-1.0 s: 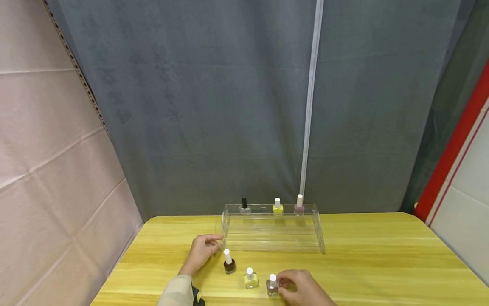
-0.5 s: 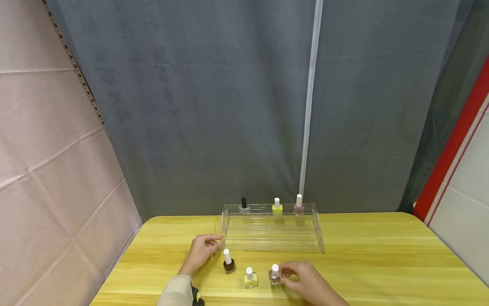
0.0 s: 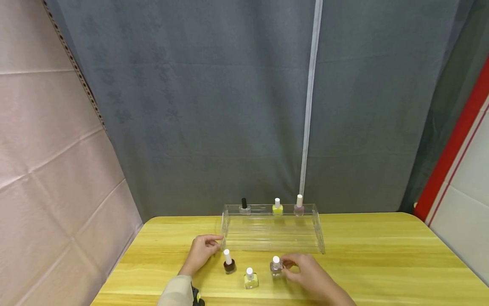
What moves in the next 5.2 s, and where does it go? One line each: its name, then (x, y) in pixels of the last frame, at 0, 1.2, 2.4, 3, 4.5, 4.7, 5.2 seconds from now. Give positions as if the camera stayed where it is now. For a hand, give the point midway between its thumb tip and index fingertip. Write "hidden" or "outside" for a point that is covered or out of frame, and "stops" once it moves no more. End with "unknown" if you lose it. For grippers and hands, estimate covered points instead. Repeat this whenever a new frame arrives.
gray-mauve glitter nail polish bottle with white cap: (276, 267) (272, 251) (264, 235) (264, 229) (255, 221) (255, 220) (252, 217)
right hand: (279, 271) (276, 253) (268, 237) (268, 232) (259, 224) (258, 223) (255, 221)

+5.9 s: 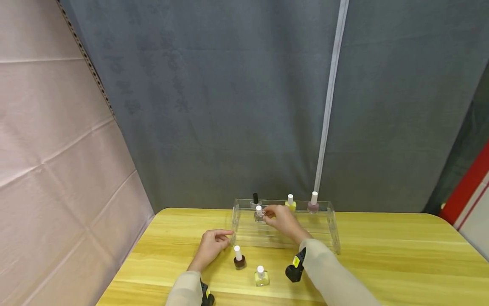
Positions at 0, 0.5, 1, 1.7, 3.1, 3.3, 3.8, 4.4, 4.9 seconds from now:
right hand: (263, 218) (260, 220) (258, 221) (257, 223) (259, 222) (261, 221) (265, 221) (269, 228) (272, 235)

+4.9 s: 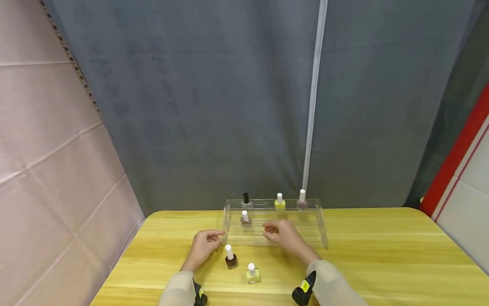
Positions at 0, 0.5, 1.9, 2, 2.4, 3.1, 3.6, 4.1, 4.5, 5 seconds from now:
right hand: (262, 233) (266, 239) (263, 264) (262, 266) (260, 273) (256, 280) (254, 280) (254, 281) (254, 281) (258, 276)

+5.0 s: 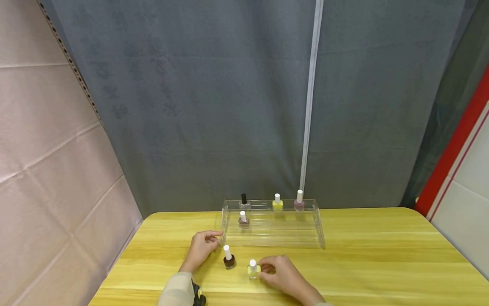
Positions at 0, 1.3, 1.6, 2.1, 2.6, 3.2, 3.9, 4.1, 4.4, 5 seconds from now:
pale yellow nail polish bottle with white cap: (254, 270) (266, 244) (269, 237) (272, 229) (272, 223) (274, 219) stops
right hand: (256, 276) (270, 247) (274, 240) (276, 232) (278, 227) (278, 223) stops

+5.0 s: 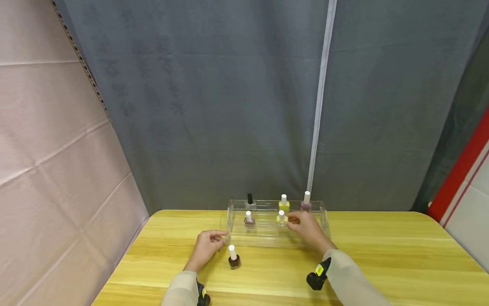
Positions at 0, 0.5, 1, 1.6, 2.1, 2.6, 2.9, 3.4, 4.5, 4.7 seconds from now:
right hand: (286, 223) (286, 224) (286, 225) (286, 225) (286, 226) (288, 224) (290, 224) (294, 224) (288, 236) (284, 241)

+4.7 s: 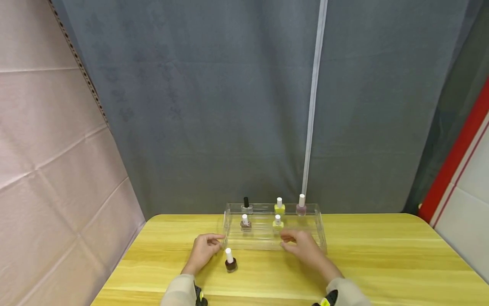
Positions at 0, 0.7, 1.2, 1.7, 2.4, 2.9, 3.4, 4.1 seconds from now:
right hand: (280, 242) (269, 253) (261, 259) (255, 262) (251, 263) (248, 264) (245, 266) (237, 264)

